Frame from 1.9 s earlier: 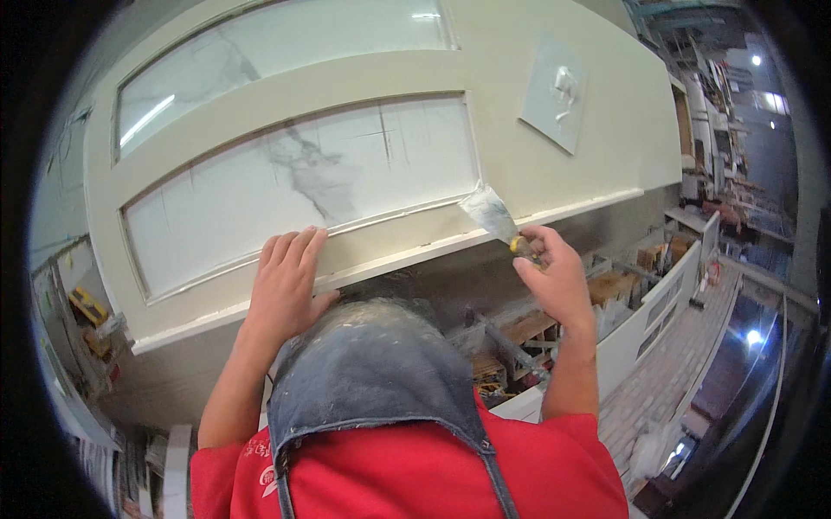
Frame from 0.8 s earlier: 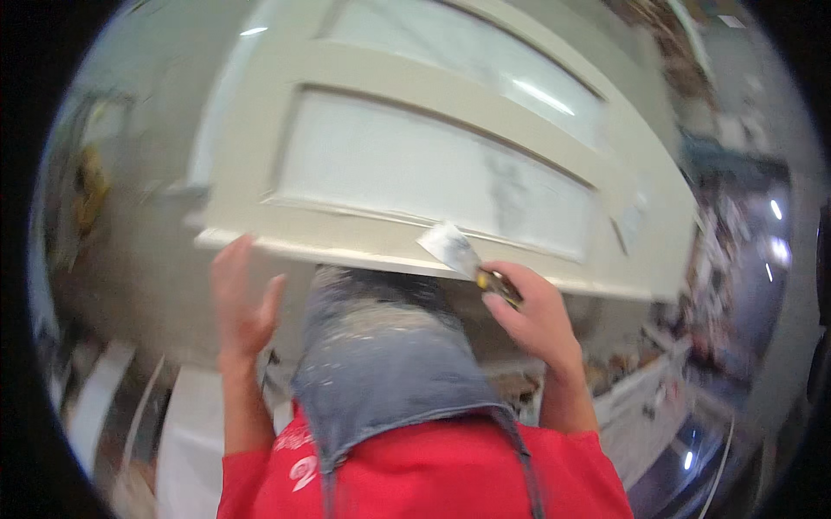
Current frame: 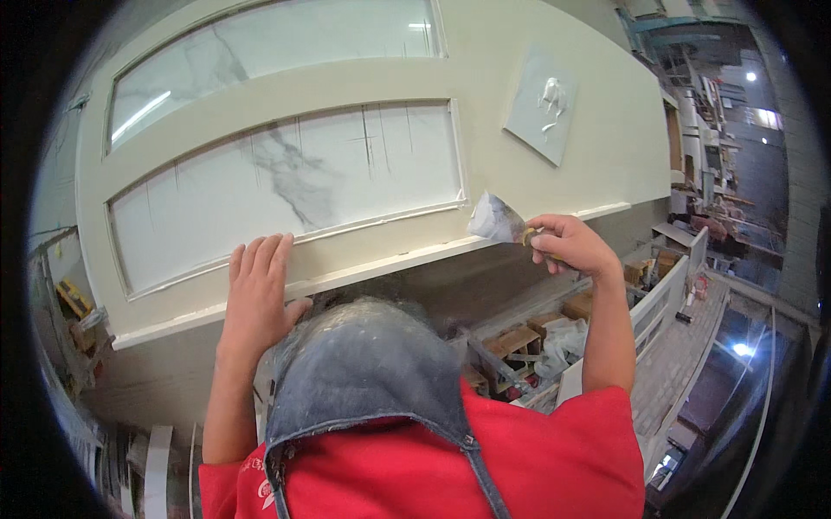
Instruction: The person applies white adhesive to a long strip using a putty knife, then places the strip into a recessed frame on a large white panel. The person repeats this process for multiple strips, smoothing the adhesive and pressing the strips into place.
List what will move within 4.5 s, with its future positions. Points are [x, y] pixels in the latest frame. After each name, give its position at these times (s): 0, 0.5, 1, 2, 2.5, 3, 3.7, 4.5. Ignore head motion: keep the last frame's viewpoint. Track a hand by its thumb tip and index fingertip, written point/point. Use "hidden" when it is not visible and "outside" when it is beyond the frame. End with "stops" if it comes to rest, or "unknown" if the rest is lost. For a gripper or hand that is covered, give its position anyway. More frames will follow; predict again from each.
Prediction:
putty knife with yellow and black handle: [517, 231] [436, 235] [256, 271] [520, 146] [546, 168] [559, 172] [467, 241] [443, 244]
left hand: [297, 304]/[286, 235] [301, 304]/[285, 236] [203, 367]/[155, 340] [169, 335]/[132, 307] [232, 302]/[194, 252] [276, 297]/[245, 237] [313, 292]/[312, 225] [318, 289]/[316, 223]
right hand: [537, 244]/[523, 232] [458, 236]/[444, 229] [265, 276]/[267, 265] [516, 169]/[518, 147] [549, 188]/[547, 175] [564, 191]/[559, 177] [474, 268]/[476, 245] [452, 274]/[453, 252]

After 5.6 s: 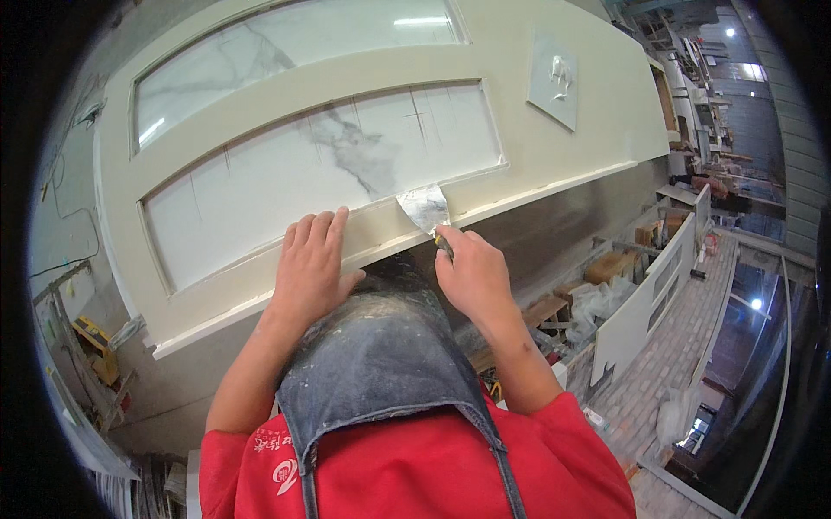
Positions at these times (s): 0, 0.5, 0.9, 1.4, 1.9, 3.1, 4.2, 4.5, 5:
putty knife with yellow and black handle: [434, 226] [410, 236] [393, 242] [385, 246] [356, 269] [268, 299] [205, 323] [207, 330] [252, 315]
left hand: [354, 276]/[341, 208] [346, 277]/[330, 211] [319, 289]/[298, 223] [293, 297]/[269, 233] [249, 322]/[234, 259] [224, 334]/[205, 273] [156, 322]/[128, 280] [159, 326]/[129, 283] [158, 318]/[132, 275]
right hand: [443, 252]/[442, 230] [421, 263]/[419, 240] [405, 272]/[402, 246] [393, 279]/[392, 254] [363, 297]/[367, 274] [276, 331]/[280, 306] [215, 357]/[214, 329] [216, 364]/[217, 338] [266, 352]/[279, 322]

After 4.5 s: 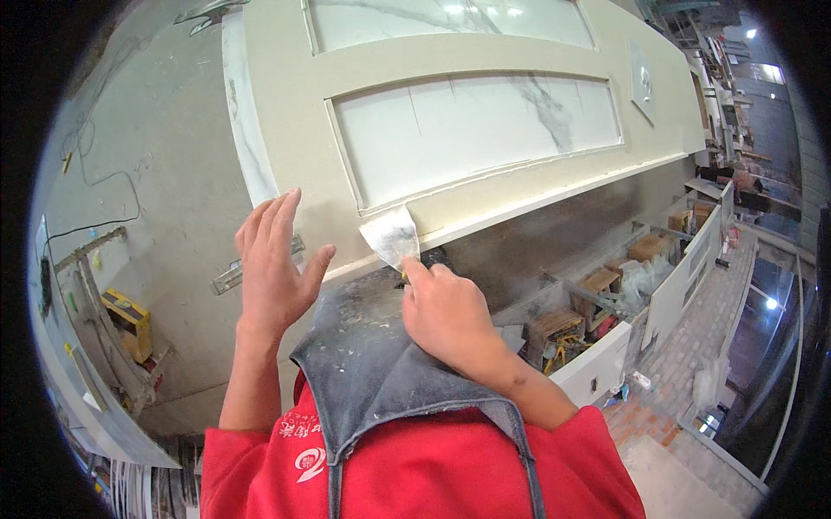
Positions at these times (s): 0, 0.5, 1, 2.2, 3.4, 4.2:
putty knife with yellow and black handle: [400, 253] [493, 227] [661, 197] [556, 175] [666, 140] [649, 117]
left hand: [320, 251]/[294, 190] [320, 241]/[303, 181] [456, 228]/[464, 160] [498, 250]/[473, 200] [502, 227]/[494, 160] [611, 109]/[598, 88]
right hand: [410, 291]/[411, 263] [515, 259]/[517, 235] [670, 210]/[663, 206] [571, 172]/[562, 173] [670, 155]/[660, 149] [644, 128]/[639, 124]

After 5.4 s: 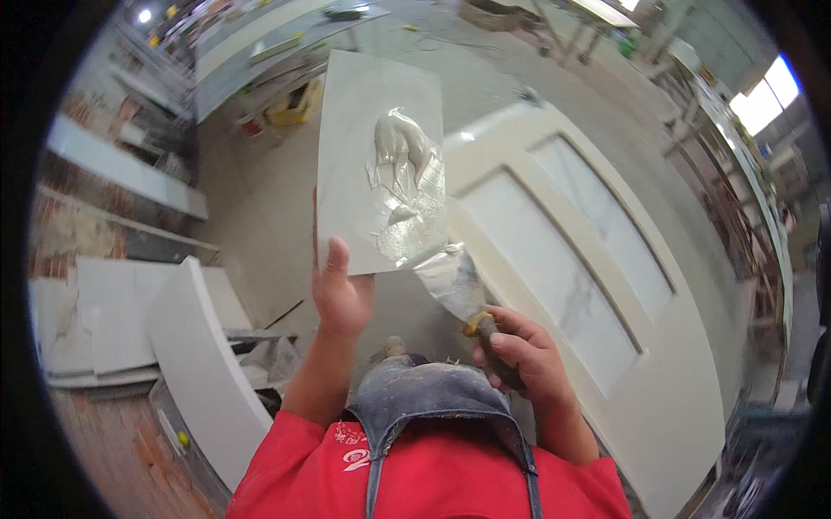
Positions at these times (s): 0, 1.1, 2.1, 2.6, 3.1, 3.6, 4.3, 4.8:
putty knife with yellow and black handle: [473, 311] [297, 56] [468, 8] [555, 39] [579, 74] [640, 126] [706, 222] [695, 252]
rectangular tile with white adhesive blob: [380, 166] [270, 16] outside [575, 37] [631, 82] [690, 133] [697, 255] [704, 308]
left hand: [326, 238]/[346, 207] [262, 61]/[281, 65] outside [552, 20]/[561, 35] [625, 59]/[628, 71] [673, 96]/[684, 122] [722, 238]/[713, 249] [727, 294]/[715, 304]
right hand: [498, 337]/[479, 310] [313, 43]/[302, 54] [464, 17]/[470, 8] [542, 36]/[554, 41] [569, 64]/[573, 81] [634, 115]/[634, 131] [696, 207]/[703, 220] [692, 233]/[692, 248]

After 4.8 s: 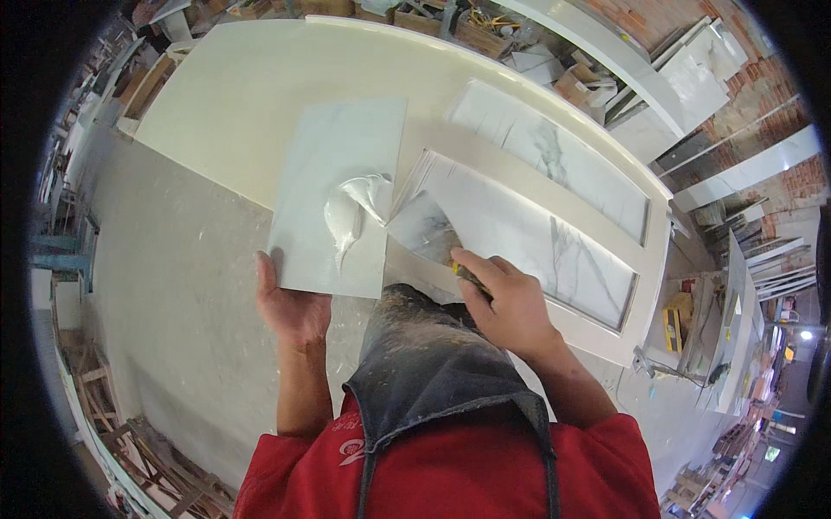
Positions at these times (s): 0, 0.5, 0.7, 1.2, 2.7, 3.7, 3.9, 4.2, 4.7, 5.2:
putty knife with yellow and black handle: [445, 252] [446, 223] [435, 232] [579, 244] [658, 206] [665, 201] [663, 212] [668, 206] [661, 205] [658, 212]
rectangular tile with white adhesive blob: [338, 197] [343, 186] [336, 181] [281, 174] [302, 154] stops
left hand: [257, 254]/[288, 226] [252, 239]/[286, 210] [247, 243]/[277, 214] [234, 211]/[251, 204] [643, 241]/[636, 221] [638, 242]/[634, 220] [638, 241]/[633, 219] [638, 241]/[633, 219] [638, 241]/[635, 218] [636, 232]/[630, 215]
right hand: [467, 285]/[459, 253] [477, 255]/[464, 228] [471, 252]/[456, 229] [595, 266]/[575, 254] [669, 215]/[667, 203] [677, 213]/[671, 204] [674, 220]/[668, 213] [681, 216]/[674, 206] [674, 212]/[668, 203] [671, 221]/[664, 218]

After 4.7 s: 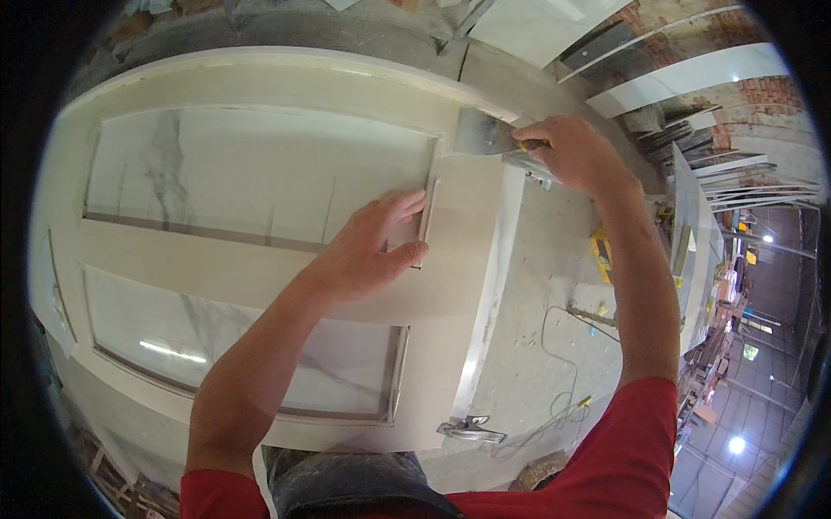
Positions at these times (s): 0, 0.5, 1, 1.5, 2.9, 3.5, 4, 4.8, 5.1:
putty knife with yellow and black handle: [503, 138] [477, 165] [472, 249] [471, 265] [468, 321] [70, 313] [65, 308] [468, 347] [460, 321]
left hand: [419, 247]/[418, 191] [413, 228]/[411, 184] [406, 216]/[416, 179] [400, 219]/[416, 181] [251, 307]/[256, 268] [89, 351]/[77, 346] [92, 347]/[82, 343] [328, 399]/[328, 361] [397, 395]/[392, 359]
right hand: [536, 149]/[521, 131] [512, 182]/[502, 171] [508, 273]/[498, 260] [502, 292]/[486, 271] [482, 370]/[477, 324] [74, 328]/[71, 308] [70, 325]/[68, 307] [497, 371]/[483, 345] [497, 334]/[473, 318]

